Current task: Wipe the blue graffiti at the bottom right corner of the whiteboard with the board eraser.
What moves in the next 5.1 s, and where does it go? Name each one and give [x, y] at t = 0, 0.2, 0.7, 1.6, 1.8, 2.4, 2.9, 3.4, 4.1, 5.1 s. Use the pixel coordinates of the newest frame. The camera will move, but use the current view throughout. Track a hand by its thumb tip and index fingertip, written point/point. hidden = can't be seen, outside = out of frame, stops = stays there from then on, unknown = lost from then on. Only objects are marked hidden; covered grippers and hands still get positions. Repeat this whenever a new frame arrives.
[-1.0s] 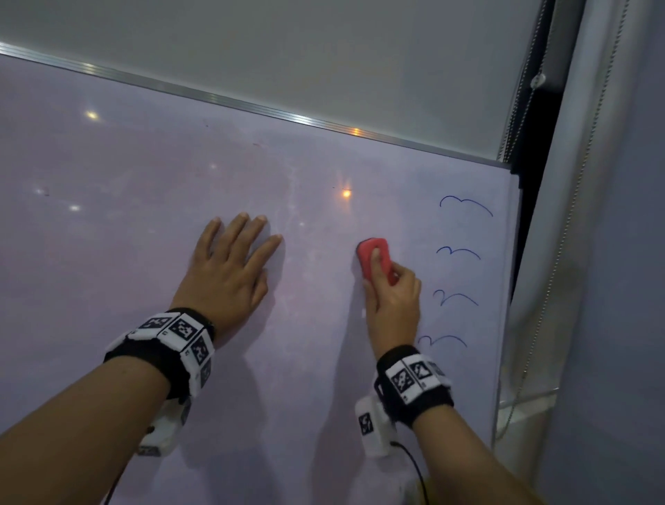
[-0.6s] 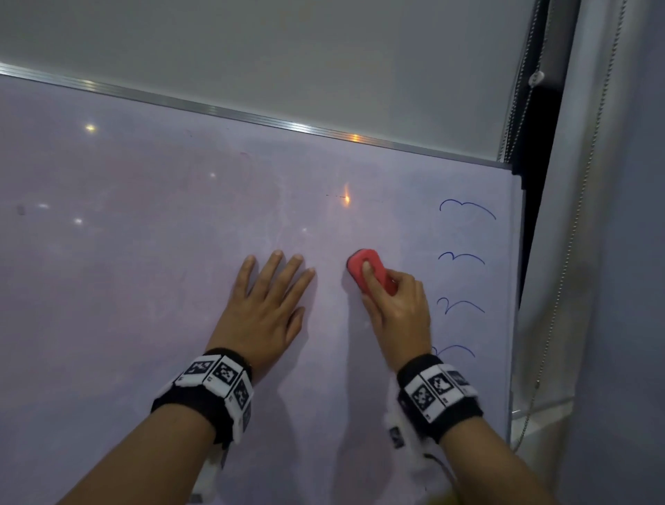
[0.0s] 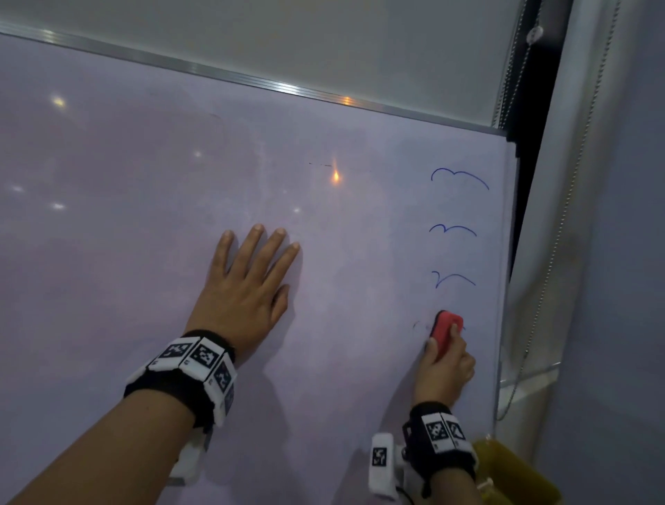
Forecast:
red board eraser: [446, 332] [429, 332] [425, 344] [491, 300] [452, 283] [463, 280] [480, 229] [425, 232] [466, 167] [482, 186]
left hand: [282, 283]/[287, 241] [282, 284]/[287, 242] [283, 283]/[287, 241] [282, 283]/[285, 239] [314, 338]/[327, 293] [316, 335]/[327, 290] [314, 336]/[325, 291] [316, 334]/[325, 292] [315, 333]/[321, 293] [314, 338]/[322, 296]
right hand: [431, 341]/[454, 328] [417, 344]/[437, 326] [412, 351]/[433, 335] [487, 300]/[502, 293] [443, 291]/[460, 272] [454, 288]/[469, 272] [474, 232]/[490, 221] [420, 248]/[431, 223] [456, 180]/[477, 154] [472, 201]/[493, 179]

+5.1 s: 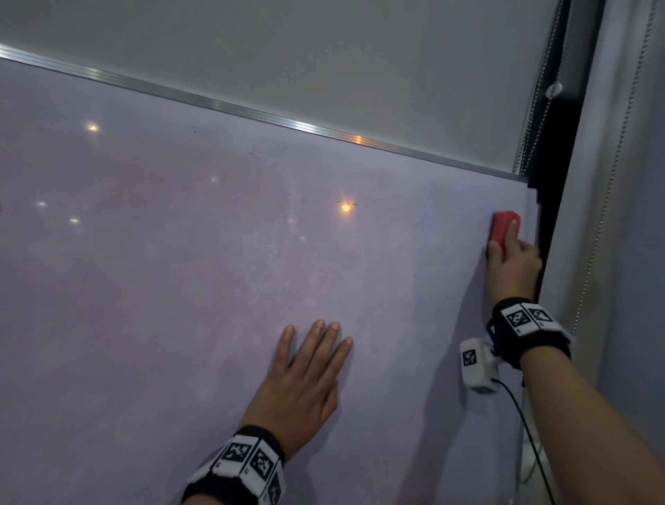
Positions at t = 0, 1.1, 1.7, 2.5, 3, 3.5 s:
red board eraser: [504, 230] [211, 170] [28, 219] [309, 214] [88, 352] outside
left hand: [330, 381]/[340, 335] [14, 300]/[25, 243] outside outside outside outside
right hand: [494, 245]/[515, 224] [206, 203]/[210, 154] [54, 252]/[1, 200] [303, 238]/[315, 192] [88, 385]/[73, 333] outside

